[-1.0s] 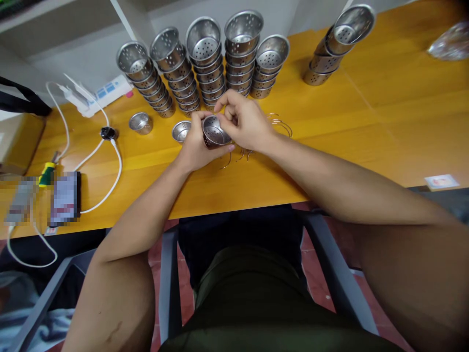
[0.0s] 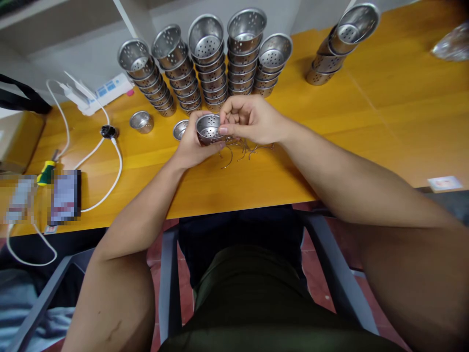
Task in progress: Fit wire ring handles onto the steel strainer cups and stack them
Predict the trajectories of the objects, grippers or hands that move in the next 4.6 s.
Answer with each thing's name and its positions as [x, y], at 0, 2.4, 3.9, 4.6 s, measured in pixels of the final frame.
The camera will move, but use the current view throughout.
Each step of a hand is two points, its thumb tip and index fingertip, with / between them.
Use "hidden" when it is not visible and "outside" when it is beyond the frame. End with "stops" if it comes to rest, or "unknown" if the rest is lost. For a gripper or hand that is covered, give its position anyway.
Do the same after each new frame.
steel strainer cup: [210, 129] [307, 57] [323, 90] [323, 90]
steel strainer cup: [182, 130] [182, 130] [201, 122] [199, 126]
left hand: [222, 150]/[210, 117] [172, 102]/[158, 96] [214, 142]/[198, 106] [220, 143]/[200, 111]
right hand: [221, 141]/[223, 126] [318, 66]/[321, 65] [244, 127]/[240, 127] [240, 132]/[237, 132]

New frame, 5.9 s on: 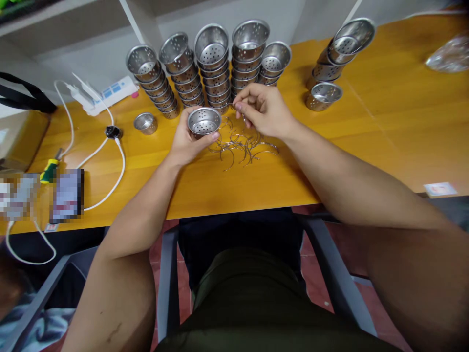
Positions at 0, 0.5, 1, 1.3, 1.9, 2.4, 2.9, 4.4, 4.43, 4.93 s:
steel strainer cup: [204, 123] [217, 132] [220, 131] [219, 131] [210, 130] [211, 129] [212, 129] [280, 36] [306, 26] [340, 80]
wire ring handle: [232, 106] [221, 125] [223, 123] [222, 123] [218, 127] [215, 130] [216, 130] hidden hidden hidden
left hand: [216, 141]/[202, 110] [227, 153]/[217, 119] [228, 153]/[218, 119] [225, 154]/[216, 120] [222, 137]/[215, 122] [223, 148]/[213, 119] [224, 146]/[214, 119] [175, 114]/[162, 93] [163, 110]/[148, 91] [161, 123]/[130, 110]
right hand: [225, 100]/[228, 106] [213, 116]/[219, 121] [217, 110]/[223, 116] [214, 121]/[225, 120] [218, 128]/[223, 127] [219, 140]/[223, 129] [219, 140]/[224, 130] [265, 58]/[268, 53] [265, 58]/[268, 53] [326, 100]/[336, 87]

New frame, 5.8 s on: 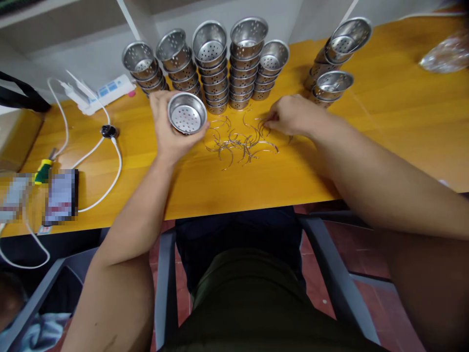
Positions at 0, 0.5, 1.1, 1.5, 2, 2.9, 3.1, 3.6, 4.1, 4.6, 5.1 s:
steel strainer cup: [186, 114] [197, 120] [206, 121] [211, 124] [216, 126] [206, 123] stops
wire ring handle: [262, 127] [262, 112] [229, 105] [220, 107] [218, 116] [211, 127] [211, 127] [211, 126] hidden hidden hidden
left hand: [218, 127]/[182, 83] [218, 138]/[193, 105] [217, 140]/[205, 107] [221, 146]/[209, 111] [225, 150]/[214, 111] [218, 145]/[208, 110] [218, 144]/[208, 110] [217, 145]/[205, 107] [216, 145]/[201, 105] [215, 144]/[198, 104] [217, 147]/[203, 107]
right hand: [268, 123]/[267, 122] [270, 116]/[268, 114] [215, 103]/[232, 104] [213, 106]/[222, 109] [208, 115]/[216, 115] [208, 136]/[219, 125] [208, 135]/[218, 126] [214, 131]/[215, 115] [213, 140]/[207, 128] [213, 138]/[209, 127] [216, 141]/[207, 134]

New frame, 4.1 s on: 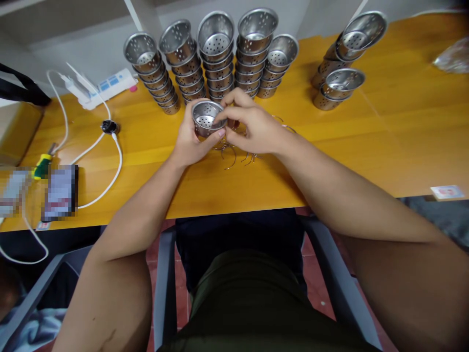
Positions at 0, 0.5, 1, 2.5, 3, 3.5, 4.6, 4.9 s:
steel strainer cup: [208, 118] [207, 117] [209, 119] [214, 109] [383, 40] [351, 69] [356, 69] [356, 69]
steel strainer cup: [281, 53] [281, 53] [281, 53] [281, 53] [281, 53] [281, 53] [304, 22] outside
steel strainer cup: hidden hidden hidden hidden hidden hidden [286, 45] [266, 29]
left hand: [220, 143]/[205, 101] [218, 142]/[202, 100] [220, 145]/[207, 104] [218, 149]/[206, 102] [209, 131]/[201, 103] [210, 129]/[202, 105] [210, 130]/[204, 106] [217, 136]/[207, 99]
right hand: [216, 138]/[211, 125] [216, 136]/[213, 124] [219, 139]/[210, 132] [224, 131]/[218, 125] [355, 77]/[358, 64] [342, 89]/[341, 82] [260, 71]/[266, 68] [225, 121]/[226, 100]

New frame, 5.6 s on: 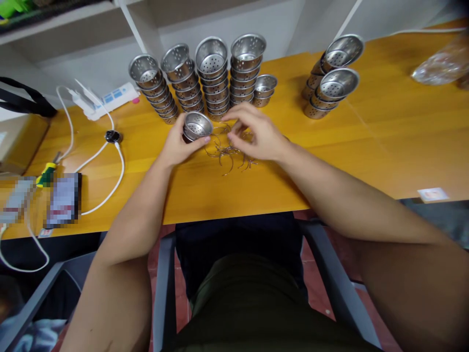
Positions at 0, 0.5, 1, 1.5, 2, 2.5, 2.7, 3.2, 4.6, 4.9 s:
steel strainer cup: [197, 126] [184, 127] [191, 118] [203, 125] [211, 134] [215, 134] [217, 136] [222, 139] [214, 137] [211, 134]
steel strainer cup: [191, 139] [187, 136] [182, 134] stops
wire ring handle: hidden [248, 129] [248, 127] [243, 125] [227, 123] [221, 124] [222, 126] [221, 134] [218, 141] [212, 134]
left hand: [208, 145]/[197, 117] [196, 144]/[183, 122] [203, 138]/[185, 105] [211, 150]/[197, 112] [222, 154]/[209, 121] [224, 164]/[212, 125] [224, 164]/[213, 123] [234, 162]/[219, 126] [226, 155]/[214, 125] [223, 151]/[210, 121]
right hand: [225, 138]/[217, 126] [257, 133]/[253, 131] [257, 132]/[254, 132] [236, 129]/[240, 124] [221, 124]/[224, 121] [216, 131]/[219, 129] [217, 130]/[219, 129] [217, 129]/[221, 130] [218, 153]/[223, 143] [218, 142]/[221, 125]

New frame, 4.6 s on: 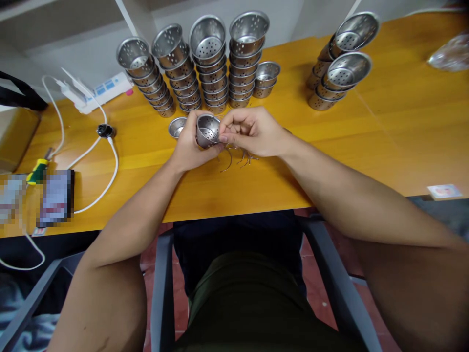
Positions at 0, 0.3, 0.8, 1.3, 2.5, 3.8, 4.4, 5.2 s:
steel strainer cup: [209, 131] [206, 128] [206, 126] [208, 126] [389, 124] [366, 120] stops
steel strainer cup: [177, 128] [177, 128] [177, 128] [177, 128] [181, 129] [194, 122] [203, 126] [206, 128]
wire ring handle: hidden hidden hidden hidden hidden [223, 105] [211, 117] [211, 122]
left hand: [224, 151]/[211, 118] [221, 147]/[207, 114] [221, 149]/[206, 111] [221, 152]/[208, 111] [193, 145]/[175, 124] [213, 139]/[191, 109] [221, 141]/[203, 113] [225, 150]/[204, 114]
right hand: [214, 149]/[220, 138] [214, 137]/[219, 118] [220, 147]/[211, 135] [219, 147]/[208, 138] [369, 133]/[372, 126] [220, 110]/[222, 102] [207, 118]/[207, 117] [209, 124]/[210, 118]

